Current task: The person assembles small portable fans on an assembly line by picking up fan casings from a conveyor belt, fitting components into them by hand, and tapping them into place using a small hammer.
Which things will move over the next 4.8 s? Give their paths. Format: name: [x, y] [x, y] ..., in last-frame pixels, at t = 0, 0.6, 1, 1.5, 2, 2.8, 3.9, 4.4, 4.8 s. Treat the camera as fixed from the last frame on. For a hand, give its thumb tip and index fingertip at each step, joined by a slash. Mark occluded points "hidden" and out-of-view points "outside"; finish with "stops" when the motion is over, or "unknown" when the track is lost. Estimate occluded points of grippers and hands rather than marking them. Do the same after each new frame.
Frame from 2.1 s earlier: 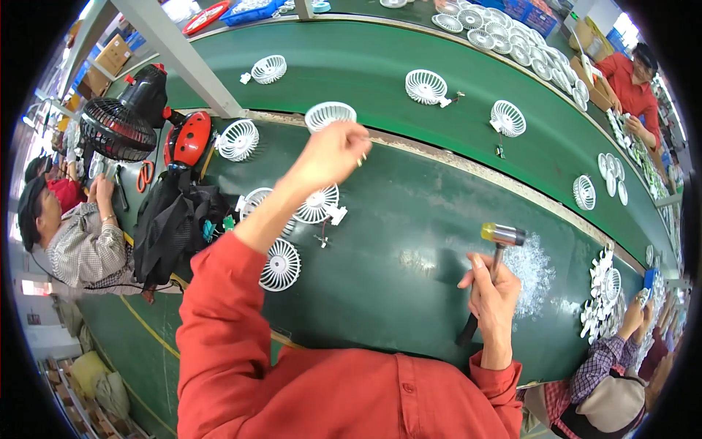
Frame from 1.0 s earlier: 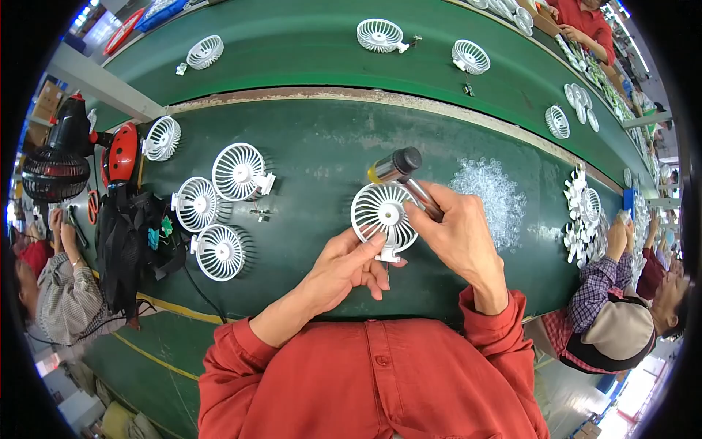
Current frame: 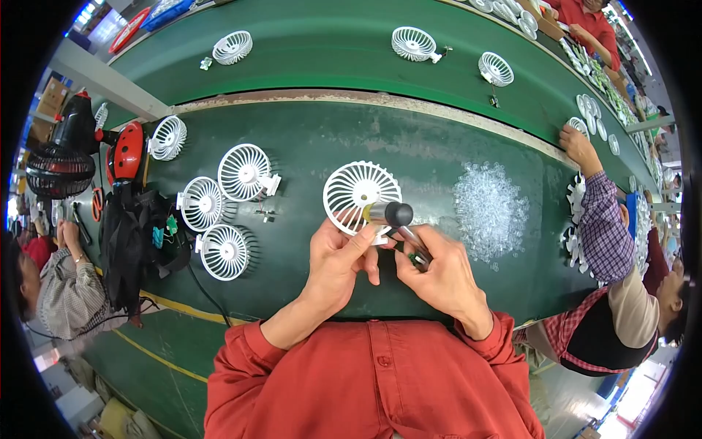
small hammer with yellow and black tips: [404, 230] [417, 229] [387, 261] [430, 204] [448, 221] [461, 227] [436, 221] [438, 216] [416, 234]
white round fan casing: [362, 199] [364, 206] [371, 213] [375, 245] [373, 240] [362, 252] [387, 265] [380, 261] [376, 257]
left hand: [369, 226]/[375, 216] [372, 233]/[375, 228] [375, 226]/[379, 245] [390, 275]/[394, 253] [387, 267]/[390, 247] [366, 275]/[366, 248] [395, 285]/[395, 232] [393, 279]/[384, 227] [388, 273]/[376, 222]
right hand: [400, 257]/[402, 239] [406, 249]/[408, 244] [390, 262]/[386, 246] [407, 219]/[410, 229] [446, 243]/[447, 226] [462, 240]/[467, 238] [421, 227]/[411, 241] [421, 227]/[406, 233] [404, 248]/[415, 248]

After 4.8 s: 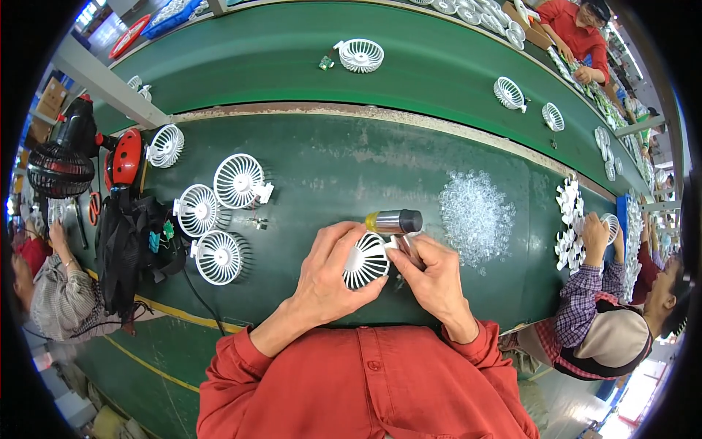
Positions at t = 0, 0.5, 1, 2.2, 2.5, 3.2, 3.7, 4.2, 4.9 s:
small hammer with yellow and black tips: [404, 240] [408, 247] [445, 221] [438, 210] [436, 204] [392, 231] [389, 234] [382, 268] [387, 294]
white round fan casing: [363, 260] [365, 256] [332, 145] [459, 81] stops
white round fan casing: [239, 181] [239, 181] [239, 181] [387, 224] [378, 214] [350, 200] [354, 200] [354, 203] [369, 213]
left hand: [377, 278]/[364, 228] [379, 274]/[356, 221] [351, 168]/[330, 149] [356, 257]/[348, 224] [371, 250]/[382, 242] [350, 222]/[371, 223] [353, 229]/[350, 223] [351, 242]/[363, 215] [362, 260]/[327, 205]
right hand: [392, 253]/[403, 254] [395, 259]/[404, 269] [419, 230]/[445, 250] [415, 220]/[405, 210] [409, 216]/[403, 200] [377, 251]/[379, 234] [378, 263]/[378, 253] [381, 281]/[377, 260] [388, 278]/[384, 247]

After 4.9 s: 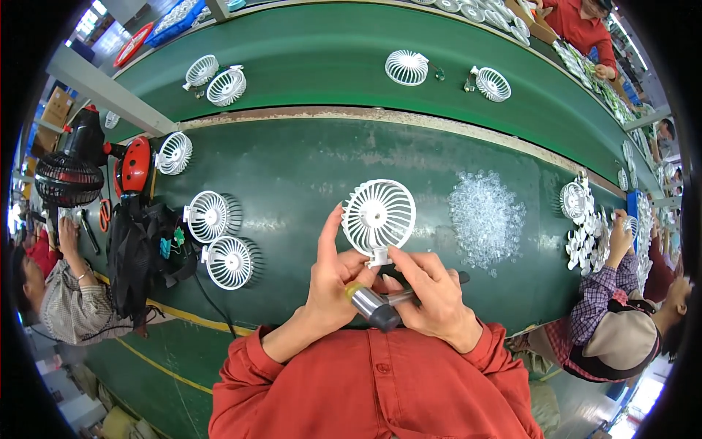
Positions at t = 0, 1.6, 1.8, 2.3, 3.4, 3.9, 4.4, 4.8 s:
small hammer with yellow and black tips: [397, 297] [400, 238] [431, 217] [430, 229] [398, 245] [376, 255] [454, 195] [440, 194]
white round fan casing: [378, 217] [368, 209] [385, 220] [385, 228] [378, 212] [389, 210] [401, 212] [388, 227]
white round fan casing: [226, 87] [226, 87] [226, 87] [226, 87] [226, 87] [226, 87] [356, 73] [396, 111]
left hand: [372, 264]/[336, 209] [361, 248]/[352, 215] [370, 250]/[374, 225] [383, 250]/[387, 231] [369, 235]/[366, 225] [376, 217]/[382, 242] [361, 120]/[360, 100] [398, 142]/[397, 137]
right hand: [398, 282]/[394, 251] [390, 259]/[399, 230] [403, 238]/[406, 221] [401, 245]/[408, 225] [401, 267]/[401, 246] [392, 262]/[384, 240] [419, 210]/[420, 210] [413, 206]/[414, 210]

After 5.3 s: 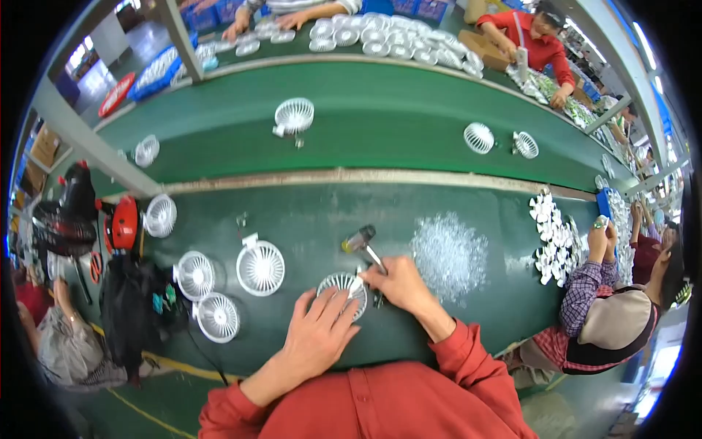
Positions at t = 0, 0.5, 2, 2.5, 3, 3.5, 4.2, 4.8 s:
small hammer with yellow and black tips: [373, 255] [405, 285] [403, 268] [402, 270] [401, 274] [401, 271] [427, 280] [416, 261]
white round fan casing: [342, 296] [334, 298] [351, 313] [354, 310] [356, 315] [351, 307] [292, 149] [292, 149]
white round fan casing: [147, 150] [147, 150] [147, 150] [147, 150] [147, 150] [147, 150] [206, 137] [272, 223]
left hand: [348, 327]/[349, 304] [348, 324]/[355, 306] [360, 328]/[346, 283] [362, 328]/[349, 281] [363, 331]/[351, 283] [368, 326]/[344, 273] [240, 156]/[231, 137] [327, 214]/[313, 215]
right hand: [364, 275]/[373, 279] [405, 299]/[401, 285] [388, 278]/[378, 283] [386, 278]/[377, 284] [386, 288]/[376, 290] [380, 291]/[381, 286] [405, 284]/[392, 276] [390, 272]/[383, 260]

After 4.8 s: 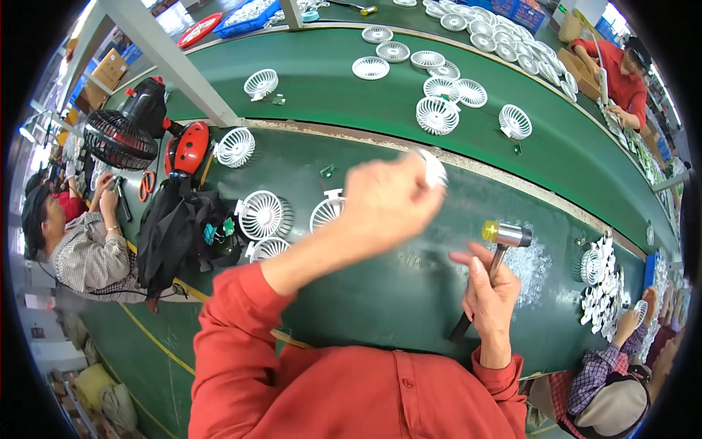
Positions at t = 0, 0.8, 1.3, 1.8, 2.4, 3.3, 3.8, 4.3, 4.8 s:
small hammer with yellow and black tips: [498, 258] [478, 243] [445, 272] [433, 289] [414, 303] [404, 316] [428, 271] [440, 272] [367, 287]
white round fan casing: [428, 173] [442, 257] [421, 234] [425, 238] [420, 237] [440, 258] [423, 230] [432, 240] [407, 249]
left hand: [432, 186]/[415, 184] [418, 271]/[424, 279] [408, 265]/[401, 256] [401, 264]/[409, 258] [411, 284]/[405, 246] [402, 289]/[384, 233] [402, 266]/[391, 236] [402, 273]/[384, 232] [369, 275]/[363, 241]
right hand: [473, 261]/[466, 248] [461, 251]/[452, 251] [422, 287]/[421, 289] [421, 307]/[419, 296] [416, 311]/[419, 286] [412, 312]/[414, 278] [412, 292]/[426, 262] [425, 292]/[434, 277] [384, 297]/[386, 285]

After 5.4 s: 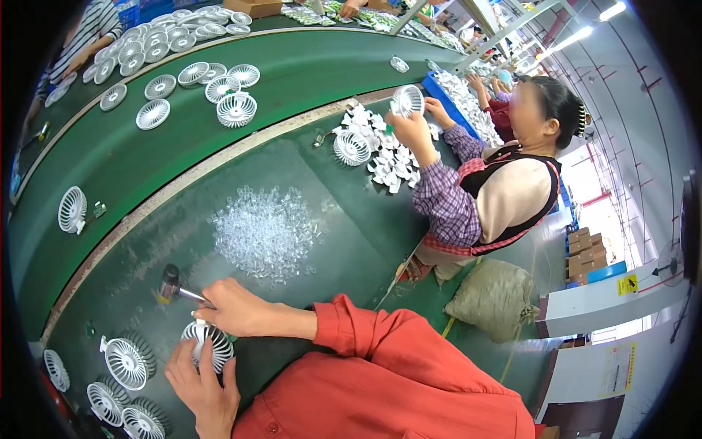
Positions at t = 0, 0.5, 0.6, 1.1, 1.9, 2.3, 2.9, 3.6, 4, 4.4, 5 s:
small hammer with yellow and black tips: [192, 295] [234, 300] [229, 316] [238, 288] [227, 284] [230, 275] [219, 294] [214, 304] [220, 266] [265, 311] [226, 271]
white round fan casing: [207, 346] [181, 357] [182, 356] [182, 356] [187, 339] [177, 344] [184, 372] [174, 373] [85, 321] hidden hidden
left hand: [221, 366]/[202, 347] [225, 360]/[211, 346] [225, 361]/[211, 347] [210, 383]/[191, 365] [225, 367]/[178, 334] [238, 367]/[190, 329] [243, 369]/[192, 334] [236, 365]/[182, 330] [135, 297]/[102, 277] [47, 281]/[30, 280] [96, 327]/[89, 318]
right hand: [197, 316]/[211, 312] [243, 312]/[233, 295] [246, 322]/[240, 309] [255, 293]/[250, 281] [229, 305]/[228, 302] [227, 301]/[219, 304] [221, 312]/[219, 326] [219, 330]/[216, 321] [215, 293]/[213, 282] [226, 320]/[231, 325] [201, 293]/[194, 286]

